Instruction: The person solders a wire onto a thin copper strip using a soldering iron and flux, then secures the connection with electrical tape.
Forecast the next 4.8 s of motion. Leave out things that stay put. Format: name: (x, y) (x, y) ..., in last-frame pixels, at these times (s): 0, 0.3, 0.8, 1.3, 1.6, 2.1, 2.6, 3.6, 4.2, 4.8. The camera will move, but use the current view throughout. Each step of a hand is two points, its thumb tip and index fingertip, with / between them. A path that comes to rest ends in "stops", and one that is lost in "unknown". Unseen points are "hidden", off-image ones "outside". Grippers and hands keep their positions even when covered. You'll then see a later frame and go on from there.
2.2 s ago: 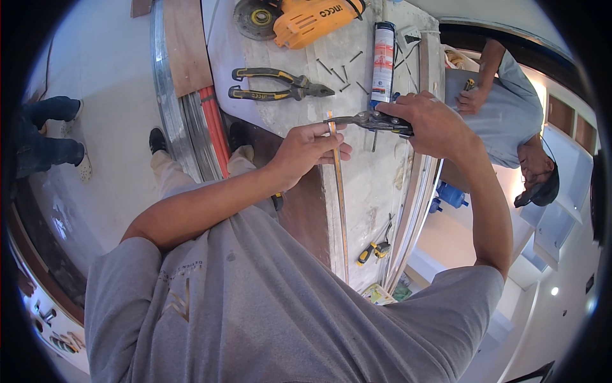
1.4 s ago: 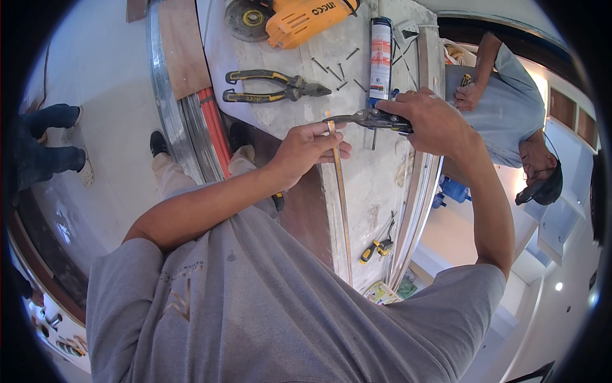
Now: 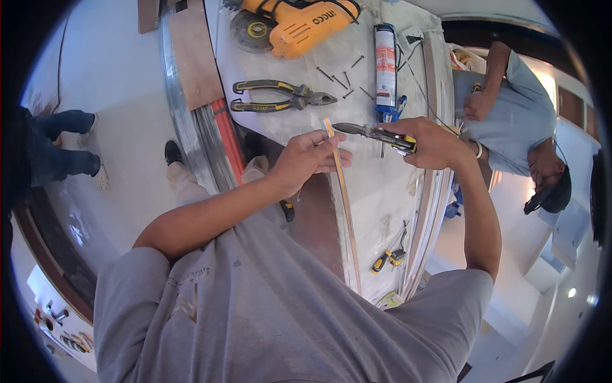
yellow-handled tin snips: (381, 135) (379, 129) (381, 124) (381, 124) (382, 123) (387, 120) (384, 128) (377, 108) stops
left hand: (332, 134)/(340, 135) (335, 135)/(343, 138) (336, 134)/(346, 138) (336, 136)/(346, 138) (337, 137)/(348, 138) (337, 135)/(348, 136) (338, 134)/(348, 136) (341, 138)/(359, 139) stops
right hand: (412, 152)/(380, 121) (412, 139)/(382, 119) (418, 125)/(384, 112) (418, 124)/(386, 108) (424, 126)/(386, 107) (417, 132)/(390, 110) (413, 134)/(383, 114) (418, 81)/(375, 88) (412, 80)/(374, 87) (408, 75)/(374, 87)

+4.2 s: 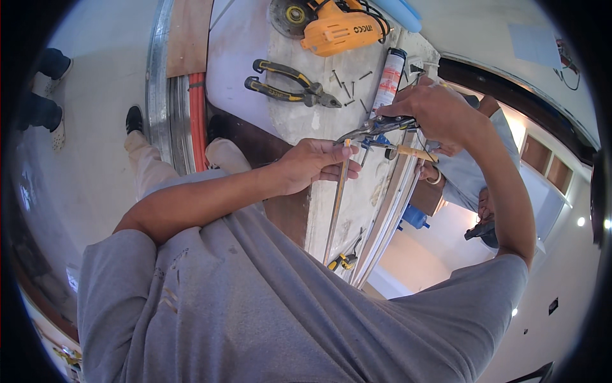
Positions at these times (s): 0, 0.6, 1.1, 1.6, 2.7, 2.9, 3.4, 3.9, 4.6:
yellow-handled tin snips: (382, 126) (379, 125) (378, 121) (374, 160) (368, 160) (368, 161) (368, 159) (368, 158) (343, 212)
long thin copper strip: (338, 203) (337, 201) (335, 203) (346, 208) (344, 207) (345, 208) (346, 209) (346, 210) (381, 210)
left hand: (346, 147)/(354, 151) (345, 145)/(354, 151) (343, 144)/(351, 149) (345, 142)/(349, 145) (346, 142)/(342, 150) (345, 142)/(343, 149) (346, 142)/(342, 149) (344, 142)/(343, 150) (326, 138)/(319, 127)
right hand: (422, 113)/(386, 108) (420, 108)/(386, 108) (416, 128)/(385, 107) (384, 184)/(380, 154) (383, 182)/(374, 151) (382, 182)/(374, 152) (384, 179)/(375, 151) (383, 180)/(375, 150) (332, 218)/(354, 208)

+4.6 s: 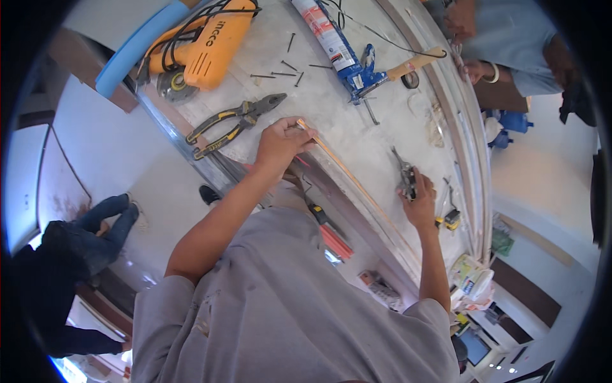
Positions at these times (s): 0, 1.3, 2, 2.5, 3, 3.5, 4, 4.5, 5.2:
long thin copper strip: (363, 190) (417, 250) (400, 230) (397, 226) stops
small copper strip piece: hidden hidden hidden (434, 120) (436, 112) (407, 138) (359, 139) (336, 143) (330, 148)
left hand: (312, 127)/(305, 120) (290, 108)/(283, 114) (288, 104)/(283, 117) (246, 99)/(246, 111) (243, 106)/(243, 117) (329, 130)/(326, 134) (353, 130)/(355, 126) (335, 139)/(337, 133) (332, 143)/(332, 132)
right hand: (401, 189)/(417, 165) (348, 191)/(351, 180) (350, 190)/(357, 181) (437, 129)/(438, 123) (441, 113)/(440, 110) (412, 141)/(422, 127) (369, 140)/(376, 120) (345, 147)/(355, 119) (341, 153)/(348, 122)

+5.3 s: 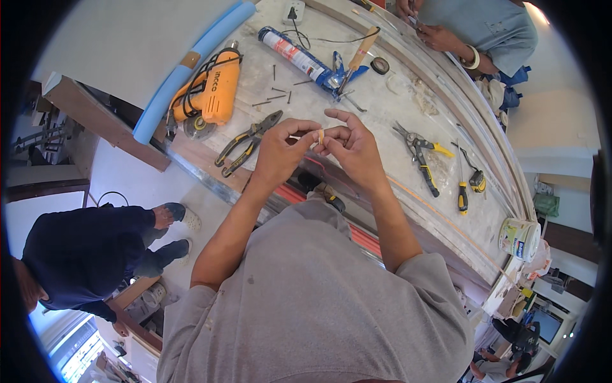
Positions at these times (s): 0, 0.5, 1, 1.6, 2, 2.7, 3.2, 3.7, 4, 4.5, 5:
long thin copper strip: (413, 195) (413, 195) (413, 195) (413, 195) (413, 195) (413, 195) (400, 187) (401, 184) stops
small copper strip piece: (320, 137) (318, 136) (316, 138) (307, 135) (308, 135) (272, 126) (299, 126) stops
left hand: (316, 131)/(316, 126) (316, 138)/(315, 129) (311, 138)/(309, 130) (299, 139)/(302, 126) (299, 139)/(301, 127) (269, 123)/(270, 122) (297, 122)/(300, 125) (294, 120)/(301, 119) (294, 121)/(302, 119) (299, 121)/(306, 119) (299, 119)/(301, 118)
right hand: (327, 136)/(327, 112) (324, 140)/(330, 112) (325, 139)/(333, 114) (317, 142)/(322, 116) (315, 141)/(318, 121) (328, 148)/(331, 131) (323, 141)/(326, 132) (320, 137)/(322, 128) stops

